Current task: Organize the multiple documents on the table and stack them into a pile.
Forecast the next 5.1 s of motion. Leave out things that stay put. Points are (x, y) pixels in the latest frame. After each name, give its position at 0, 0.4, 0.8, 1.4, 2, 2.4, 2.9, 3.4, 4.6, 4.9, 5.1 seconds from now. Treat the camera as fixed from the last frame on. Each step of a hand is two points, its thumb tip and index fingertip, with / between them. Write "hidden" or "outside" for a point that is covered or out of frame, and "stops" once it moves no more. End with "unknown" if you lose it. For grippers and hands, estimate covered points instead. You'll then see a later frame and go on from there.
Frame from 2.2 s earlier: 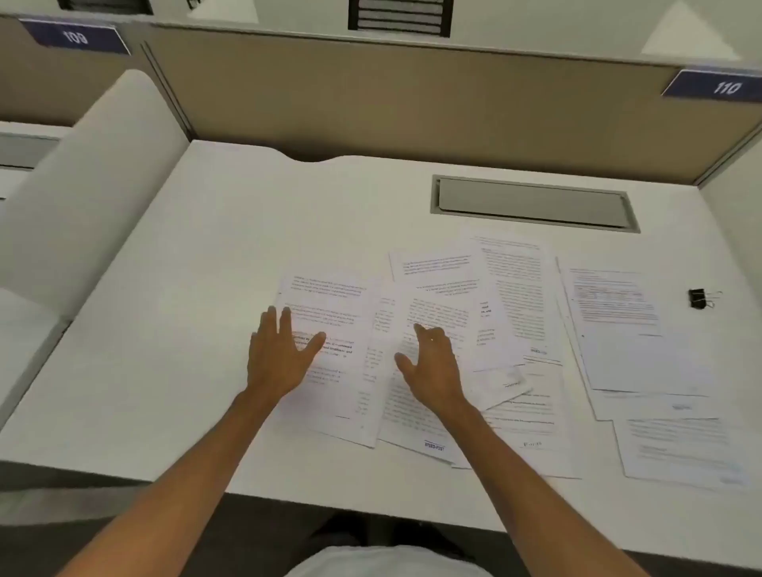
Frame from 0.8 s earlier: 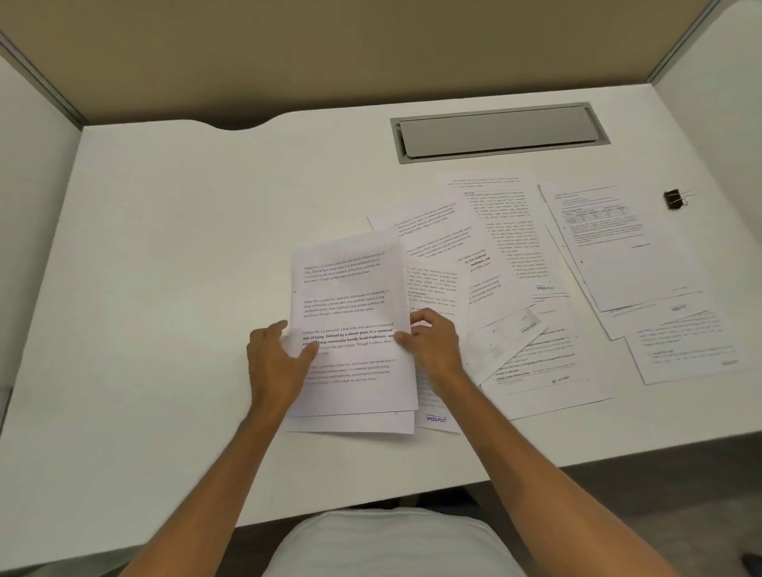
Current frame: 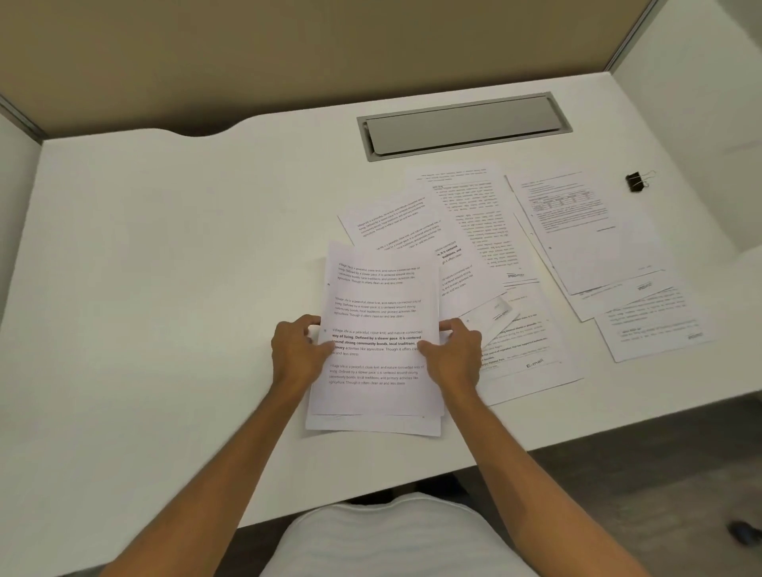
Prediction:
stack of printed documents: (377, 337) (384, 343) (415, 293) (428, 257) (427, 257) (431, 300) (431, 302) (442, 264) (469, 231) (472, 222) (472, 209)
left hand: (332, 344)/(322, 325) (330, 350)/(329, 339) (364, 312)/(359, 299) (392, 274)/(383, 266) (390, 282)/(376, 266) (396, 323)/(385, 310) (395, 321)/(378, 318) (393, 288)/(376, 283) (433, 235)/(429, 233) (432, 224)/(429, 215) (431, 225)/(431, 213)
right hand: (420, 339)/(438, 328) (430, 346)/(431, 343) (462, 282)/(474, 275) (471, 240)/(470, 232) (464, 241)/(464, 231) (475, 278)/(475, 262) (475, 283)/(480, 272) (491, 264)/(490, 250) (513, 240)/(525, 229) (512, 235)/(520, 228) (519, 229)/(521, 219)

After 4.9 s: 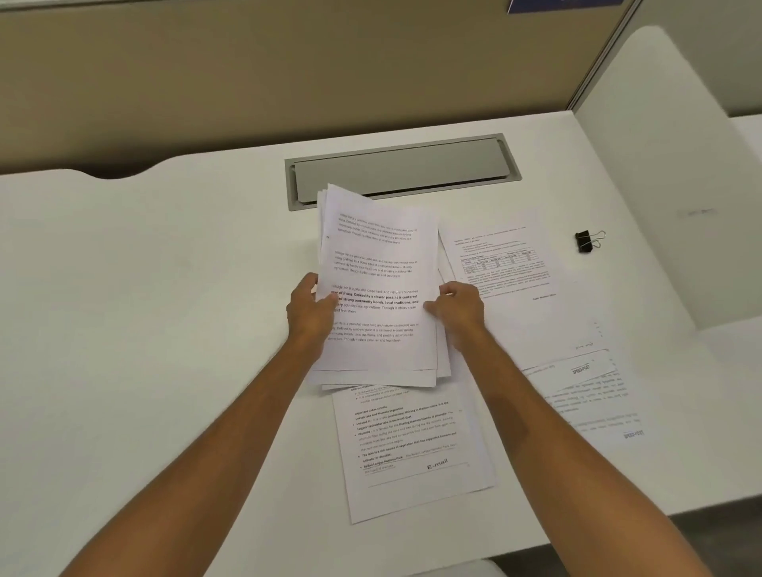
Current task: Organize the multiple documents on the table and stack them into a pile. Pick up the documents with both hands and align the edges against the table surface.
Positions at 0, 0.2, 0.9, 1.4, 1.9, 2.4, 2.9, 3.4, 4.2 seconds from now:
stack of printed documents: (380, 292) (375, 281) (389, 343) (401, 402) (401, 400) (397, 398) (375, 360) (333, 316) (337, 333)
left hand: (334, 294)/(332, 282) (327, 298)/(325, 286) (343, 359)/(339, 345) (351, 417)/(352, 406) (350, 411)/(339, 410) (347, 409)/(338, 393) (311, 382)/(308, 371) (267, 358)/(260, 335) (271, 350)/(252, 317)
right hand: (427, 306)/(434, 301) (431, 303)/(431, 293) (442, 345)/(447, 328) (456, 401)/(466, 384) (456, 398)/(473, 379) (448, 397)/(447, 374) (440, 372)/(436, 344) (418, 325)/(411, 306) (406, 332)/(403, 310)

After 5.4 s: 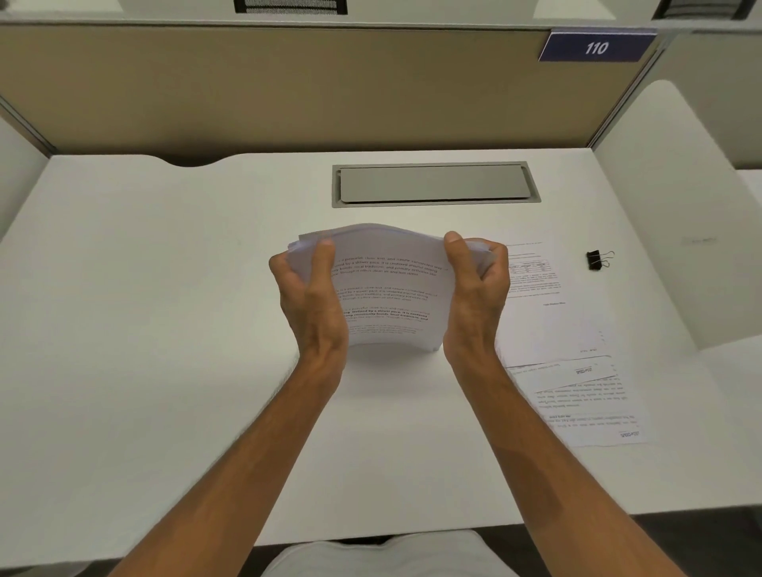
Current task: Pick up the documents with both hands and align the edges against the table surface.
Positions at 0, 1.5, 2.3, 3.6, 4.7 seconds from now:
stack of printed documents: (387, 289) (382, 292) (407, 314) (548, 317) (577, 361)
left hand: (322, 242)/(314, 247) (312, 312)/(323, 304) (339, 328)/(345, 319) (504, 317)/(505, 313) (531, 363)/(531, 350)
right hand: (454, 237)/(462, 247) (451, 319)/(443, 300) (484, 328)/(477, 321) (590, 311)/(598, 301) (633, 363)/(631, 356)

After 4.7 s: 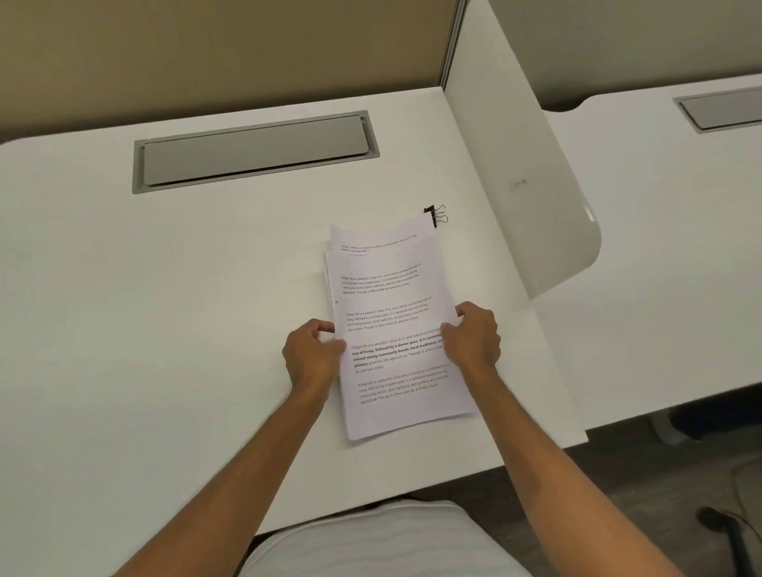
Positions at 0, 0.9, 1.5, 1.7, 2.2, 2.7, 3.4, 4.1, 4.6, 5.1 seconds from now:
stack of printed documents: (393, 334) (385, 336) (277, 285) (244, 287) (228, 312) (205, 314) (211, 315) (211, 317) (247, 303) (241, 306)
left hand: (340, 346)/(337, 332) (329, 341)/(332, 331) (190, 334)/(186, 314) (169, 344)/(160, 322) (142, 312)/(118, 286) (115, 291)/(100, 284) (103, 296)/(114, 289) (58, 281)/(104, 291) (184, 332)/(157, 303) (167, 337)/(158, 309)
right hand: (451, 327)/(455, 319) (438, 325)/(442, 320) (359, 291)/(351, 269) (333, 302)/(323, 279) (297, 294)/(317, 258) (281, 215)/(301, 249) (272, 230)/(319, 195) (274, 287)/(283, 250) (325, 291)/(311, 268) (322, 294)/(314, 278)

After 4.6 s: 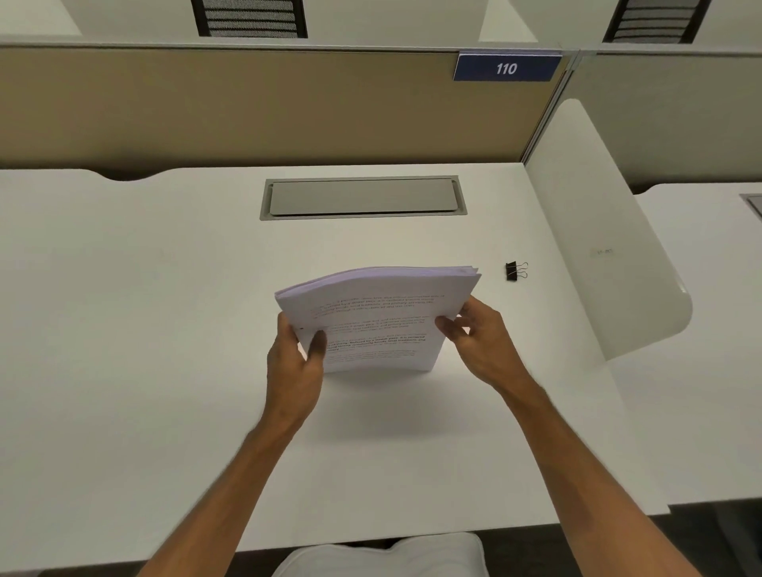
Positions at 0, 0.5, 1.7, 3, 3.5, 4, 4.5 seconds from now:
stack of printed documents: (379, 319) (369, 321) (364, 297) (355, 317) (342, 334) (349, 356) (350, 343)
left hand: (324, 335)/(312, 307) (304, 338)/(303, 314) (301, 328)/(302, 304) (269, 310)/(282, 308) (286, 322)/(297, 299) (252, 359)/(257, 346) (259, 361)/(264, 346)
right hand: (442, 319)/(433, 298) (440, 321)/(433, 307) (426, 322)/(418, 295) (429, 292)/(440, 226) (413, 304)/(406, 310) (441, 327)/(431, 323) (438, 335)/(431, 321)

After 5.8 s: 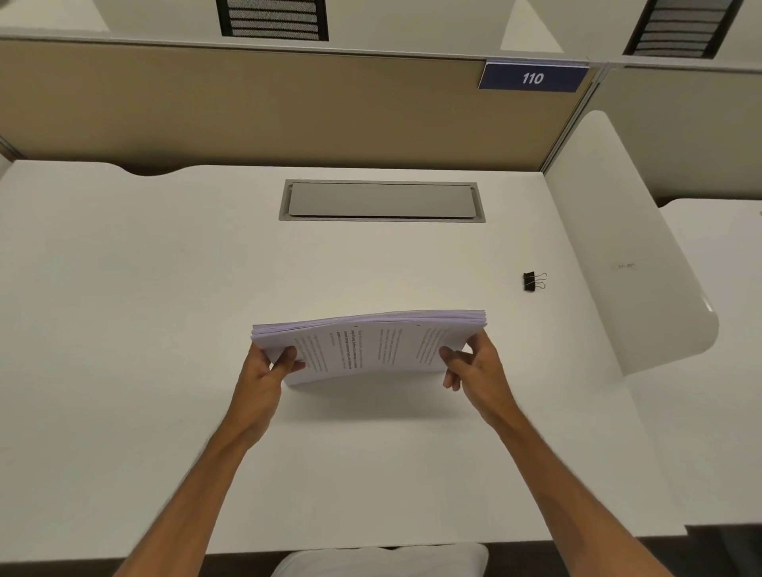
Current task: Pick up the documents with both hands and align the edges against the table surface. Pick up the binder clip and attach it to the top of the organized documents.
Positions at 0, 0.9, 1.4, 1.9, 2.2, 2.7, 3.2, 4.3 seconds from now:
stack of printed documents: (369, 345) (374, 336) (439, 341) (424, 417) (430, 401) (434, 387) stops
black binder clip: (531, 282) (531, 282) (531, 282) (531, 282) (531, 282) (537, 280) (549, 276) (468, 286)
left hand: (291, 348)/(293, 332) (282, 347)/(286, 331) (390, 308)/(370, 253) (405, 314)/(400, 309) (404, 312)/(397, 310) (394, 308)/(389, 305) (395, 308)/(392, 306) (398, 310)/(395, 309)
right hand: (447, 348)/(449, 329) (474, 314)/(463, 303) (463, 259)/(445, 252) (451, 324)/(442, 323) (443, 312)/(440, 309) (542, 274)/(541, 274) (562, 273)/(574, 268) (476, 292)/(475, 276)

